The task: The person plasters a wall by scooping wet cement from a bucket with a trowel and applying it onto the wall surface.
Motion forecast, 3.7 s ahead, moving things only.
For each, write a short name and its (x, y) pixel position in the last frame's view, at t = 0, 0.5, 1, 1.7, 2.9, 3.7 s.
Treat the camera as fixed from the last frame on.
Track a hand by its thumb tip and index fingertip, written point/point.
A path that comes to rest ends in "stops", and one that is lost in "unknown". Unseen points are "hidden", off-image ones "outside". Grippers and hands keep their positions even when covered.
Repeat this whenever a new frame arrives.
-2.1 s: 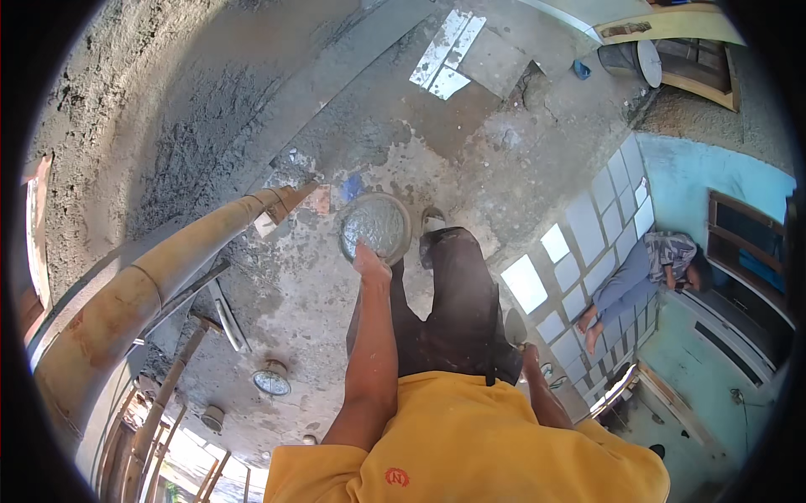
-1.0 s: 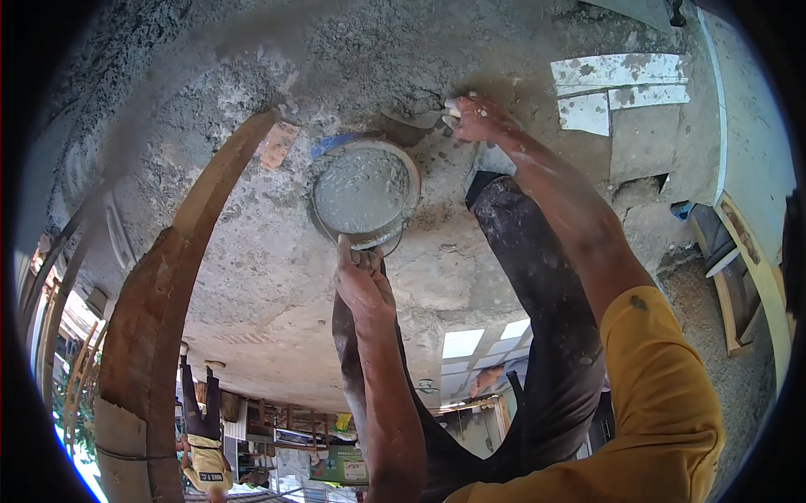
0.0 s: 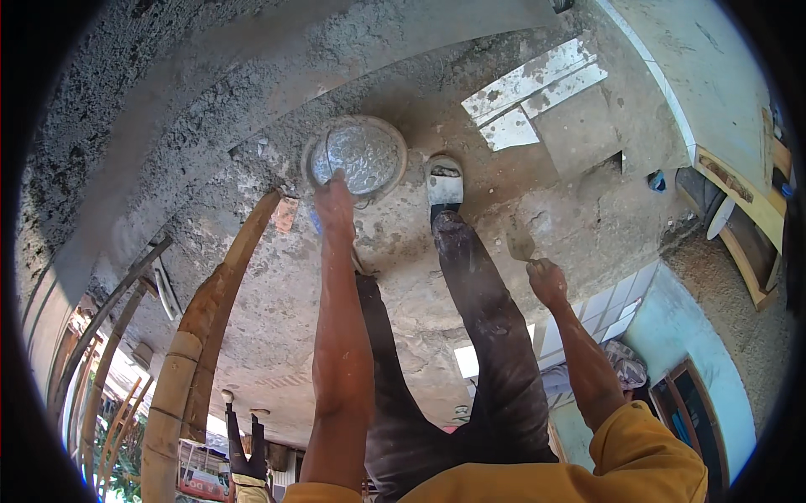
cement bucket with wire handle: (356, 160) (356, 123) (343, 134) stops
pointed trowel with wooden handle: (523, 248) (452, 163) (391, 142) (384, 456) hidden (587, 312)
left hand: (337, 169)/(347, 186) (335, 106)/(335, 115) (295, 159)/(290, 157) (174, 431)/(185, 423) unknown
right hand: (531, 265)/(535, 264) (456, 176)/(459, 156) (381, 154)/(391, 146) (323, 431)/(316, 421) unknown

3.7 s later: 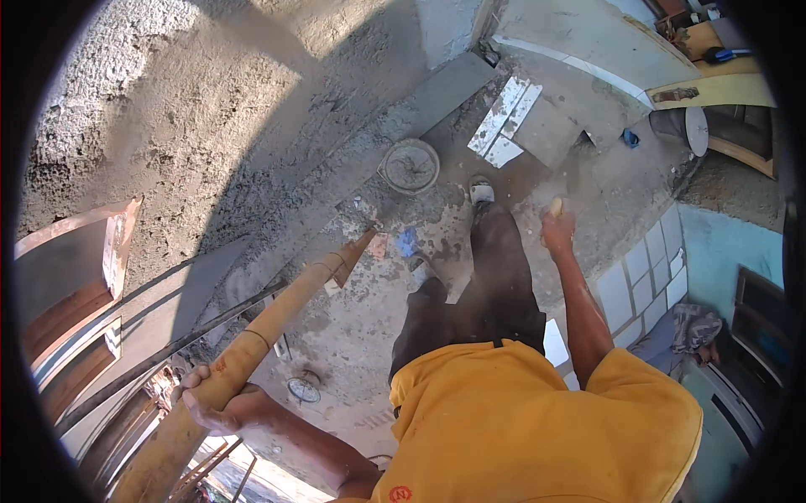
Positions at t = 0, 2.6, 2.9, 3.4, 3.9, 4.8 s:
pointed trowel with wooden handle: (552, 201) (405, 141) (448, 56) outside (492, 15) hidden
left hand: (187, 408)/(192, 376) (210, 424)/(214, 424) (168, 386)/(187, 391) (157, 387)/(179, 390) (145, 386)/(169, 427) (392, 497)/(177, 417)
right hand: (542, 209)/(549, 207) (434, 139)/(431, 127) (513, 36)/(491, 15) unknown

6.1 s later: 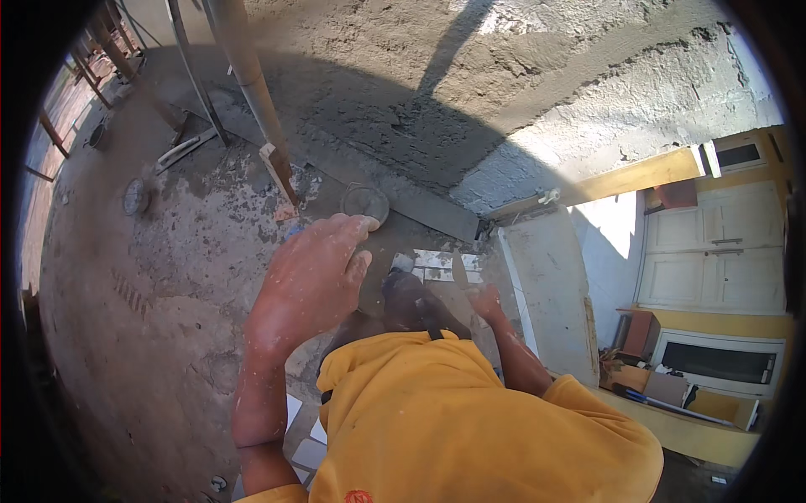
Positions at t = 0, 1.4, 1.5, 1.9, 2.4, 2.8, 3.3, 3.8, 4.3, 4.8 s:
cement bucket with wire handle: (365, 205) (365, 205) (365, 205) (365, 205) (361, 199) (373, 199) (372, 197) (352, 220) (317, 284) (304, 330)
pointed trowel with wooden handle: hidden (463, 310) (462, 269) (397, 209) (387, 201) (430, 218) (429, 228) (372, 246) (362, 189) (438, 4)
left hand: (353, 258)/(359, 229) (313, 236)/(324, 219) (294, 246)/(292, 235) (331, 373)/(330, 376) (345, 219)/(336, 222) (357, 220)/(353, 223) (361, 226)/(359, 227) (351, 268)/(348, 265) (321, 333)/(310, 331) (313, 368)/(305, 372)
right hand: (468, 292)/(479, 289) (476, 310)/(487, 313) (471, 291)/(480, 288) (405, 217)/(406, 216) (403, 212)/(403, 206) (437, 230)/(442, 226) (438, 239)/(441, 235) (385, 254)/(390, 251) (397, 205)/(407, 198) (459, 4)/(461, 14)

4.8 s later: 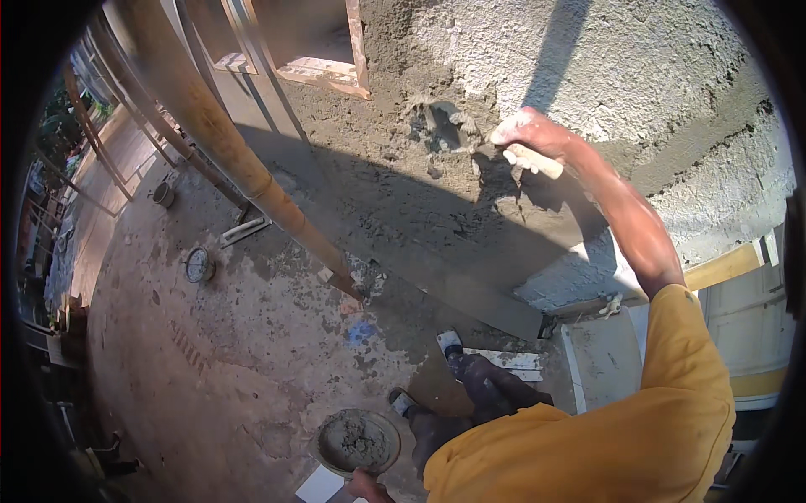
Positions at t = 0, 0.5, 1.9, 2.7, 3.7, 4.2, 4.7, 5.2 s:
cement bucket with wire handle: (358, 444) (391, 388) (385, 413) (385, 421) (426, 399) (421, 397) (389, 416) (396, 425)
pointed trowel with wooden handle: (485, 138) (458, 322) (524, 216) (420, 389) (433, 395) (435, 391) (442, 325) (491, 248)
left hand: (364, 467)/(355, 467) (390, 412)/(387, 414) (378, 434)/(371, 433) (373, 432)/(364, 428) (406, 421)/(400, 421) (414, 416)/(410, 411) (384, 455)/(378, 453) (396, 467)/(392, 466)
right hand: (509, 138)/(512, 148) (495, 325)/(493, 313) (561, 232)/(565, 227) (463, 409)/(477, 396) (459, 401)/(454, 392) (458, 412)/(464, 401) (459, 344)/(466, 335) (502, 257)/(505, 263)

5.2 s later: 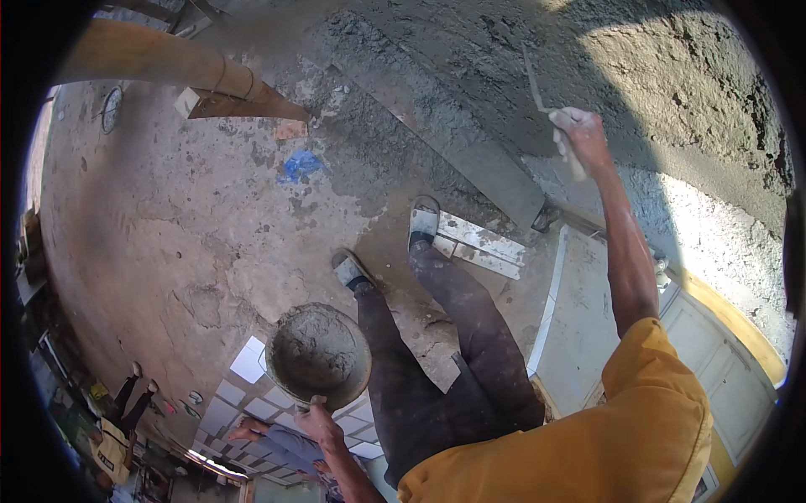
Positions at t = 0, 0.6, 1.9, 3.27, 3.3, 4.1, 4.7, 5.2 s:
cement bucket with wire handle: (319, 357) (406, 314) (269, 345) (430, 367) (422, 367) (277, 367) (391, 332) (382, 331)
pointed trowel with wooden handle: (539, 94) (433, 321) hidden (424, 368) (422, 368) (620, 266) (466, 324) (418, 399)
left hand: (321, 396)/(317, 393) (375, 350)/(371, 340) (266, 372)/(265, 368) (367, 398)/(365, 393) (364, 395)/(362, 392) (278, 404)/(271, 396) (357, 374)/(347, 366) (349, 371)/(341, 369)
right hand: (554, 119)/(554, 131) (486, 344)/(489, 331) unknown

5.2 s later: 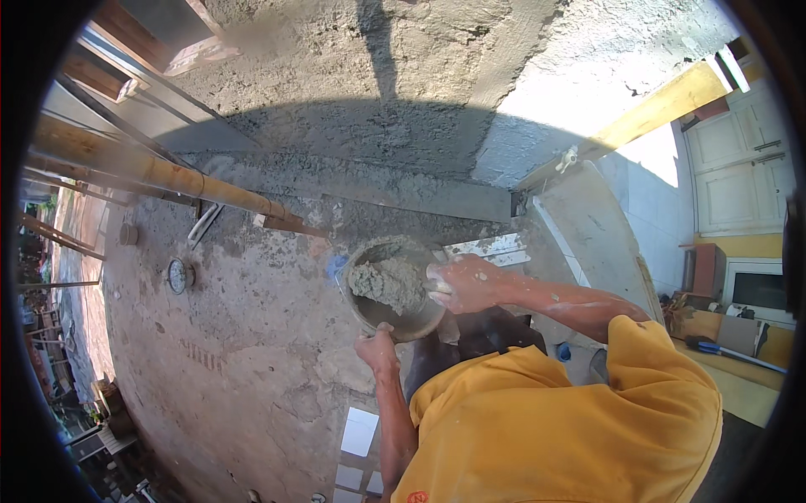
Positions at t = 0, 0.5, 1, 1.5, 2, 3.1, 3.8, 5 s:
cement bucket with wire handle: (394, 289) (371, 362) (397, 288) (404, 271) (362, 314) (405, 256) (396, 265) (361, 375)
pointed trowel with wooden handle: (401, 284) (452, 52) (403, 265) (413, 287) (406, 257) (397, 262) (419, 258) (401, 91)
left hand: (388, 325)/(382, 325) (376, 393)/(371, 389) (389, 321)/(386, 326) (386, 303)/(382, 294) (358, 347)/(352, 347) (389, 288)/(386, 291) (376, 295)/(373, 286) (367, 404)/(360, 401)
right hand: (438, 296)/(443, 279) (456, 55)/(455, 61) (438, 271)/(436, 263) (446, 297)/(450, 285) (454, 266)/(453, 247) (429, 277)/(430, 272) (439, 281)/(442, 264) (419, 94)/(428, 100)

